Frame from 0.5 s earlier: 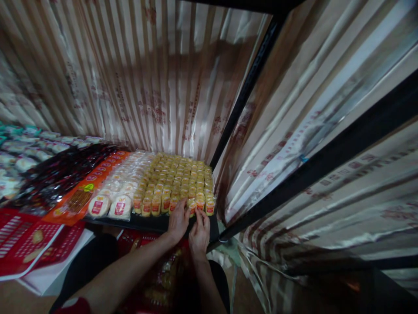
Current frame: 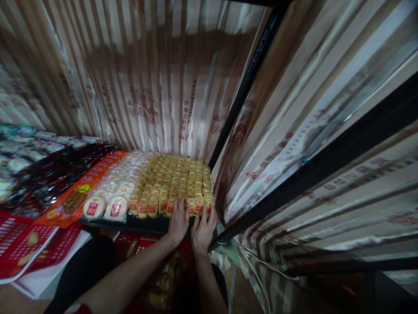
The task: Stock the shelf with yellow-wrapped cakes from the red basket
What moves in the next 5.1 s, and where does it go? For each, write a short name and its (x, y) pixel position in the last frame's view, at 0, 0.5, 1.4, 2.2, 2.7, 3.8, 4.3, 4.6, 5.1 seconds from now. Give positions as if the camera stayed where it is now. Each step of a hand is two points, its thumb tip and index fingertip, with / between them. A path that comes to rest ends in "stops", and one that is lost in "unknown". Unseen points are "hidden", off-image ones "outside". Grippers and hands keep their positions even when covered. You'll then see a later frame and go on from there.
yellow-wrapped cake with red label: hidden hidden hidden hidden hidden (158, 255) (169, 253) (172, 253) (177, 243)
left hand: (186, 209)/(186, 196) (185, 223)/(194, 211) (186, 226)/(193, 211) (148, 261)/(153, 252) (139, 270)/(138, 264) (148, 256)/(153, 245) (164, 239)/(163, 243) (169, 250)/(171, 236) (169, 246)/(171, 228)
right hand: (200, 215)/(205, 203) (201, 216)/(205, 202) (201, 218)/(208, 206) (152, 253)/(148, 249) (139, 279)/(136, 285) (154, 266)/(157, 253) (170, 260)/(171, 245) (175, 269)/(177, 250) (184, 261)/(192, 244)

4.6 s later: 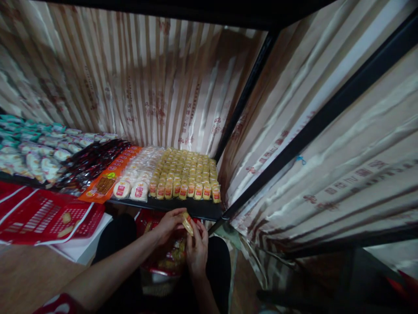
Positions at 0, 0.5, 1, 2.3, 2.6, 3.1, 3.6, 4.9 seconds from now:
yellow-wrapped cake with red label: (187, 223) (191, 217) (198, 217) (192, 194) stops
left hand: (186, 219)/(187, 210) (186, 216)/(186, 204) (196, 223)/(191, 219) (186, 211)/(192, 202) (186, 213)/(193, 201) (189, 212)/(196, 200) (191, 210)/(194, 198) (192, 206)/(192, 195)
right hand: (191, 234)/(191, 221) (198, 228)/(203, 219) (204, 217)/(209, 210) (196, 200)/(196, 194) (196, 201)/(195, 199) (198, 201)/(197, 195) (198, 203)/(196, 194) (199, 203)/(197, 191)

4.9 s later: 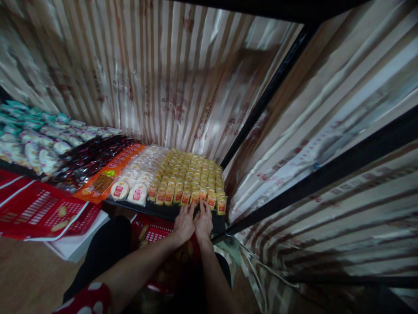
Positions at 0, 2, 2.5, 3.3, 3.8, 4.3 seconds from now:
yellow-wrapped cake with red label: hidden hidden hidden hidden (175, 237) (198, 216)
right hand: (200, 214)/(200, 199) (170, 247)/(168, 245) unknown

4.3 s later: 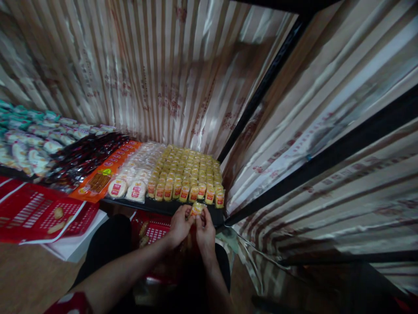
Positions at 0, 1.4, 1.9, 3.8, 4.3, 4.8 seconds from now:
yellow-wrapped cake with red label: (197, 209) (202, 195) stops
left hand: (192, 216)/(193, 212) (191, 212)/(200, 203) (193, 213)/(200, 203) unknown
right hand: (198, 215)/(202, 206) (204, 202)/(203, 200) (203, 202)/(203, 197) (154, 220)/(154, 220) unknown

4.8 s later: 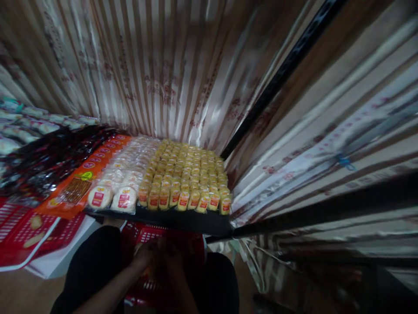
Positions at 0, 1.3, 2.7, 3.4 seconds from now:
yellow-wrapped cake with red label: (161, 247) (217, 210) (213, 205) (213, 205)
left hand: (162, 249)/(162, 248) (213, 222)/(215, 210) stops

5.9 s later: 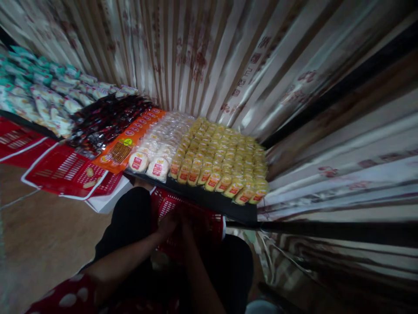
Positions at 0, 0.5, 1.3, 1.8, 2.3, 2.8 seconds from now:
yellow-wrapped cake with red label: hidden (188, 224) (201, 226) (207, 219) (222, 212) (258, 206)
left hand: (179, 216)/(182, 213) (182, 222)/(184, 216) (195, 228)/(190, 218) (200, 226)/(199, 217) (220, 213)/(223, 203) (253, 208)/(258, 200)

